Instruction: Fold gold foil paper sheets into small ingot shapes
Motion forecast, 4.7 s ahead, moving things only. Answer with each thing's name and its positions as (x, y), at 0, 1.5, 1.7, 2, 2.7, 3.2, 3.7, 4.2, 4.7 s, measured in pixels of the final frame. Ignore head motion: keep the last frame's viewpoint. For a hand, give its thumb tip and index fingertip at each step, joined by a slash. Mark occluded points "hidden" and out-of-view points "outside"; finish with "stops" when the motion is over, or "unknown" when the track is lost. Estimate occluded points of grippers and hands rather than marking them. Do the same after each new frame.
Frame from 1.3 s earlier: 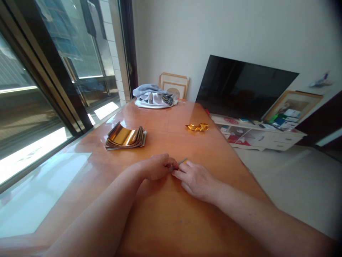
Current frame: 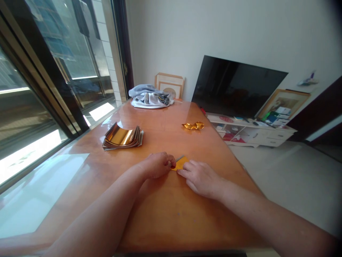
folded gold foil paper: (180, 163) (182, 159) (184, 154) (180, 163) (181, 169) (183, 167) (181, 170) (178, 160) (176, 163)
left hand: (169, 167)/(174, 167) (170, 157)/(174, 152) (176, 153)/(170, 144) (175, 158)/(173, 148) (178, 171)/(181, 170) (179, 179)/(182, 176) (180, 162)/(177, 152) (175, 154)/(171, 146) (174, 161)/(174, 151)
right hand: (187, 178)/(179, 175) (188, 156)/(188, 156) (189, 153)/(190, 154) (185, 156)/(187, 160) (183, 165)/(179, 166) (187, 167)/(180, 165) (187, 166)/(180, 158) (192, 166)/(182, 152) (186, 172)/(179, 171)

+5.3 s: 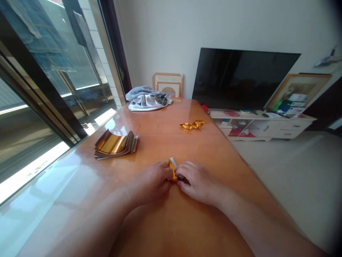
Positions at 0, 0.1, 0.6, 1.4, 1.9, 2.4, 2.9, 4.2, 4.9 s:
left hand: (166, 184)/(172, 186) (167, 183)/(173, 186) (168, 180)/(171, 185) (169, 179)/(170, 183) (170, 176)/(171, 179) (173, 173)/(174, 176) (175, 171)/(173, 172) stops
right hand: (182, 181)/(178, 181) (183, 182)/(180, 182) (186, 182)/(183, 184) (190, 182)/(184, 182) (191, 183)/(186, 186) (190, 183)/(184, 186) (190, 184)/(183, 188) (188, 180)/(185, 184) (187, 186)/(185, 188)

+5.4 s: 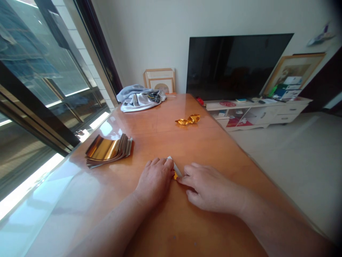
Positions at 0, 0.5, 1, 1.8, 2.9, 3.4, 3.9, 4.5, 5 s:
folded gold foil paper: (176, 171) (176, 171) (175, 169) (173, 168) (167, 170) stops
left hand: (172, 171)/(171, 171) (173, 171)/(171, 172) (173, 173)/(172, 175) (171, 186)/(174, 181) (163, 179)/(171, 176) (162, 178)/(170, 174) (160, 176)/(170, 173) (159, 176)/(171, 173) (162, 179)/(170, 174)
right hand: (188, 189)/(183, 189) (190, 192)/(184, 189) (190, 192)/(185, 190) (191, 195)/(183, 188) (182, 186)/(173, 184) (178, 186)/(168, 179) (175, 189)/(165, 179) (171, 188)/(163, 178) (177, 189)/(171, 184)

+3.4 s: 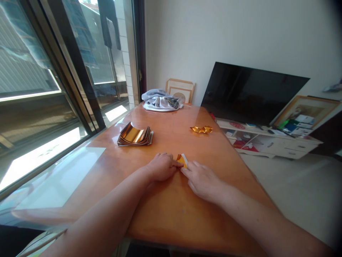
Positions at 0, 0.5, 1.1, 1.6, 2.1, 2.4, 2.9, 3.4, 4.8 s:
folded gold foil paper: (182, 161) (182, 160) (182, 160) (182, 161) (182, 163) (183, 162) (182, 162) (184, 158) (193, 148)
left hand: (178, 167)/(183, 166) (176, 165)/(183, 165) (175, 165)/(184, 166) (178, 167)/(183, 166) (177, 158)/(177, 159) (179, 159)/(179, 162) (177, 162)/(178, 159) (180, 162)/(180, 160) (196, 152)/(189, 151)
right hand: (190, 175)/(181, 170) (187, 177)/(179, 169) (184, 176)/(177, 168) (189, 178)/(183, 174) (193, 170)/(188, 173) (189, 166)/(188, 167) (185, 165)/(186, 163) (190, 160)/(188, 154) (198, 154)/(201, 151)

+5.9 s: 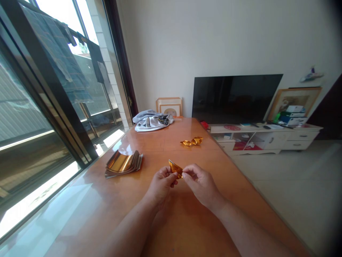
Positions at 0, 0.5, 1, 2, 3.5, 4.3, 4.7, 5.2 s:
folded gold foil paper: (176, 170) (179, 174) (179, 175) (174, 176) (186, 184) (184, 185) stops
left hand: (181, 174)/(178, 175) (183, 178)/(181, 178) (184, 180)/(182, 179) (172, 167)/(171, 174) (178, 171)/(179, 176) (181, 173)/(179, 177) (182, 175)/(180, 180) (181, 173)/(179, 181)
right hand: (185, 174)/(184, 175) (184, 174)/(183, 178) (185, 174)/(185, 179) (183, 178)/(184, 185) (186, 174)/(187, 178) (184, 175)/(185, 180) (184, 176)/(185, 183) (182, 177)/(184, 183)

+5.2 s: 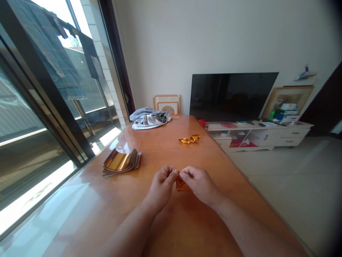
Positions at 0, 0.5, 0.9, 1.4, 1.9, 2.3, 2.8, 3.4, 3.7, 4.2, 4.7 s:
folded gold foil paper: (181, 183) (182, 185) (177, 179) (177, 177) (182, 175) (177, 172) (178, 177) (180, 180) (177, 176) (179, 177) (181, 178)
left hand: (180, 171)/(177, 178) (180, 171)/(179, 180) (173, 166)/(172, 175) (169, 165)/(173, 170) (181, 182)/(187, 181) (174, 174)/(177, 170) (181, 173)/(180, 176) (182, 174)/(181, 179) (180, 171)/(179, 177) (182, 173)/(181, 178) (183, 174)/(183, 179)
right hand: (181, 174)/(183, 180) (181, 175)/(184, 182) (182, 174)/(181, 180) (184, 175)/(186, 181) (183, 179)/(183, 186) (182, 176)/(180, 174) (184, 174)/(182, 175) stops

